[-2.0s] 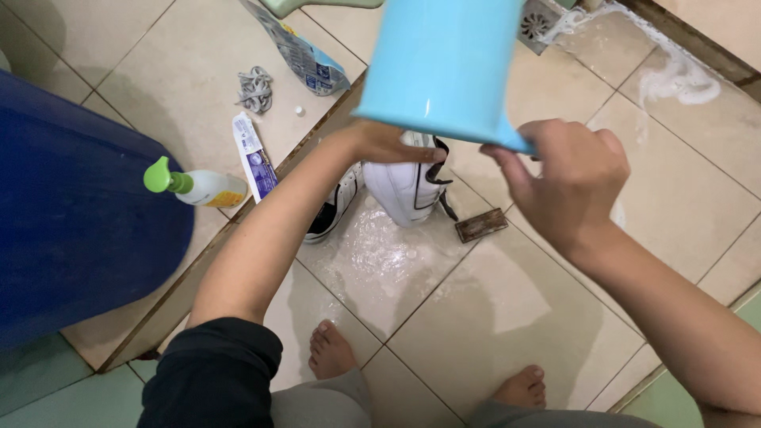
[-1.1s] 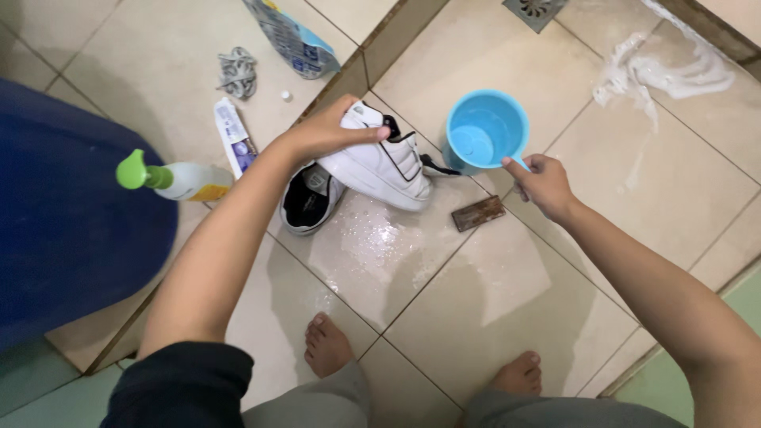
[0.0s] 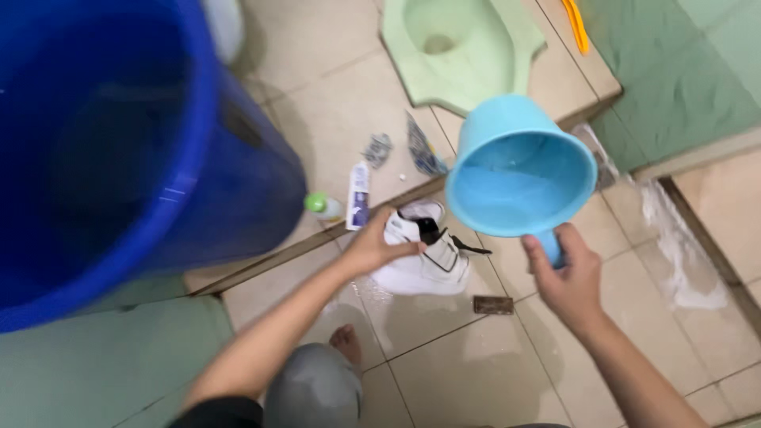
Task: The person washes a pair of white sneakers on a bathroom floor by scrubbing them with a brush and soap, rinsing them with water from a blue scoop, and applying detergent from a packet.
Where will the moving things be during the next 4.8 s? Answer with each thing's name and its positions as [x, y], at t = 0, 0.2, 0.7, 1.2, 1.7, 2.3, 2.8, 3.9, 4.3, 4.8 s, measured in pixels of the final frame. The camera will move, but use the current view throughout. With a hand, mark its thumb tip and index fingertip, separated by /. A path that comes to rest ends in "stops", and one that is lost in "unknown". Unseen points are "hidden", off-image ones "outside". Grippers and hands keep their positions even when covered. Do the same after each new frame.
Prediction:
light blue water scoop: [521, 172] [334, 145] [216, 199] [108, 270] [245, 218] [553, 211] [595, 217] stops
white sneaker with black lining: [422, 259] [379, 304] [328, 368] [320, 351] [352, 320] [428, 209] [467, 219] [486, 201] stops
brown scrub brush: [492, 306] [492, 306] [492, 306] [492, 306] [492, 306] [492, 306] [492, 306] [541, 258] [563, 244] [578, 238]
left hand: [423, 251]/[407, 214] [376, 292]/[357, 263] [301, 353]/[281, 318] [296, 343]/[278, 317] [304, 314]/[285, 292] [418, 199]/[391, 193] [464, 203]/[433, 197] [480, 182]/[444, 180] [476, 183]/[455, 172] [469, 180]/[447, 176]
right hand: [527, 236]/[540, 243] [368, 241]/[378, 214] [270, 234]/[249, 210] [158, 298]/[194, 290] [327, 300]/[353, 313] [584, 250]/[594, 286] [570, 264]/[582, 260] [558, 220]/[545, 233] [596, 210]/[570, 211] [537, 251]/[542, 254]

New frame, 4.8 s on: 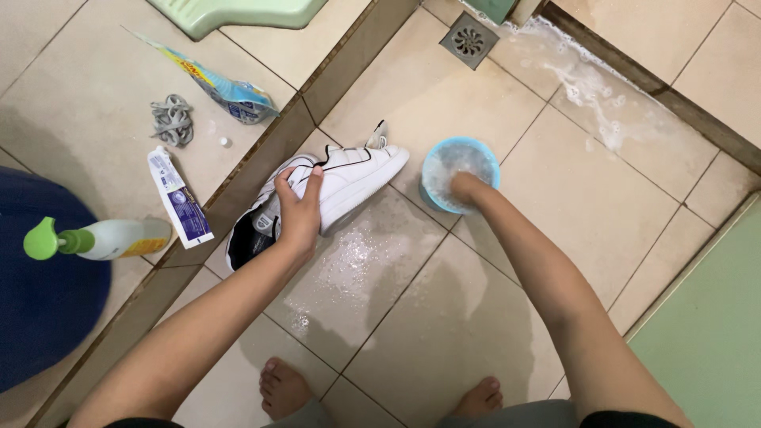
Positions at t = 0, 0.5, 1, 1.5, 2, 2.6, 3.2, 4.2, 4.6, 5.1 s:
white sneaker with black lining: [348, 181] [349, 180] [352, 180] [355, 179] [358, 184] [368, 185] [358, 189] [368, 182] [370, 184] [360, 192]
brown scrub brush: [473, 170] [490, 162] [443, 174] [447, 180] [421, 160] [350, 235] [373, 210] [316, 249] [318, 252] [334, 235]
left hand: [317, 171]/[298, 168] [320, 168]/[301, 166] [328, 174]/[303, 167] [337, 178]/[300, 167] [347, 181]/[314, 166] [355, 183]/[337, 176] [345, 177]/[325, 168] [356, 185]/[348, 168] [361, 190]/[342, 167] [352, 191]/[344, 184]
right hand: [444, 191]/[451, 190] [512, 162]/[472, 130] [449, 185]/[437, 166] [456, 174]/[437, 158] [426, 168]/[414, 127] [370, 203]/[362, 197] [393, 215]/[366, 201] [350, 247]/[332, 245] [366, 244]/[335, 249] [364, 232]/[338, 226]

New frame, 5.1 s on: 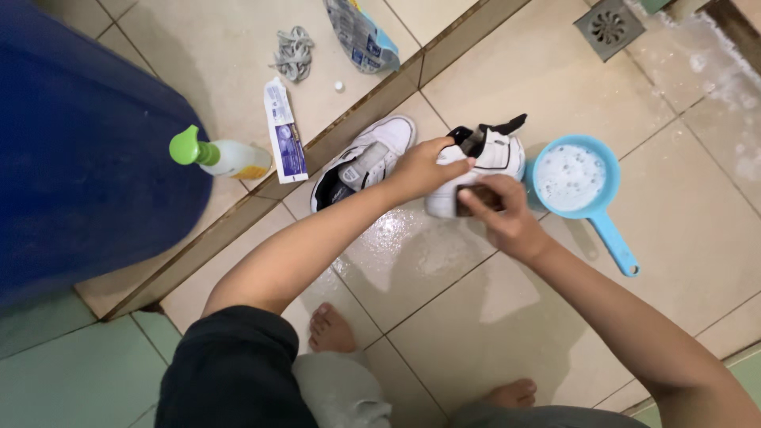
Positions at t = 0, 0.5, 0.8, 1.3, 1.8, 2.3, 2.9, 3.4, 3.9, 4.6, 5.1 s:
light blue water scoop: [574, 178] [574, 178] [574, 178] [574, 178] [572, 170] [585, 138] [576, 131] [620, 118] [569, 122] [539, 153] [605, 157]
white sneaker with black lining: [476, 166] [468, 163] [471, 170] [469, 156] [476, 162] [475, 175] [462, 182] [474, 177] [463, 198] [473, 193] [479, 190]
brown scrub brush: [478, 199] [509, 172] [489, 186] [499, 251] [537, 258] stops
left hand: [471, 163]/[459, 156] [462, 154]/[459, 151] [460, 162]/[454, 153] [454, 152]/[436, 141] [461, 170]/[444, 150] [464, 168]/[455, 152] [465, 181]/[455, 158] [456, 186]/[439, 166] [461, 196]/[460, 163] [477, 214]/[483, 185] [444, 246]/[441, 220]
right hand: [475, 206]/[461, 194] [506, 183]/[497, 156] [477, 193]/[474, 173] [501, 268]/[497, 237] [576, 203]/[582, 234] [591, 193]/[625, 204] [584, 188]/[631, 188] [612, 174]/[659, 188] [573, 197]/[620, 199] [583, 207]/[610, 217] [599, 194]/[609, 215]

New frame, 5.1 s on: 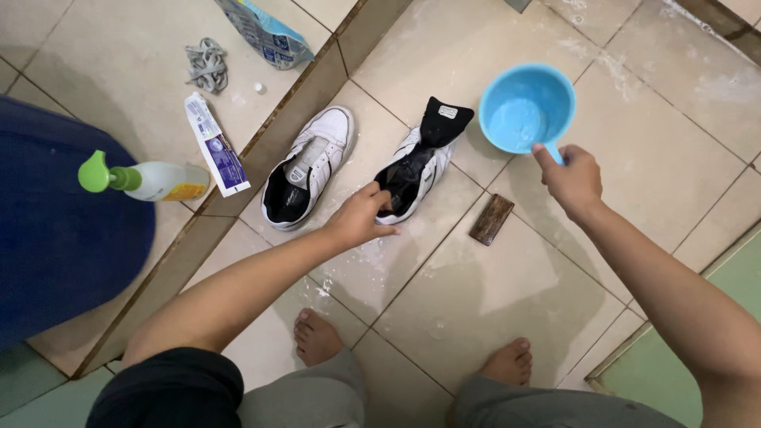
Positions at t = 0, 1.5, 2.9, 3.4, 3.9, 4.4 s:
white sneaker with black lining: [416, 170] [415, 159] [445, 59] [442, 90] [394, 168] [406, 149]
left hand: [394, 233]/[386, 208] [398, 151]/[387, 159] [392, 113]/[387, 109] [371, 120]/[382, 74] [385, 155]/[365, 158] [395, 172]/[387, 171]
right hand: [534, 148]/[550, 167] [441, 153]/[438, 161] [465, 113]/[491, 69] [455, 121]/[507, 83] [436, 139]/[448, 115] [464, 222]/[496, 210]

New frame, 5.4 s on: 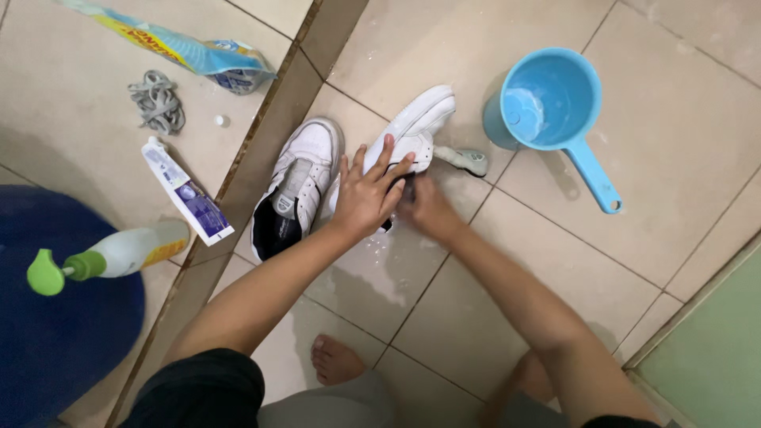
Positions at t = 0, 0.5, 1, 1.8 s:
brown scrub brush: [410, 190] hidden hidden [438, 219]
right hand: [398, 203]/[405, 175] [402, 192]/[402, 179] [399, 192]/[404, 182] [442, 205]/[419, 195]

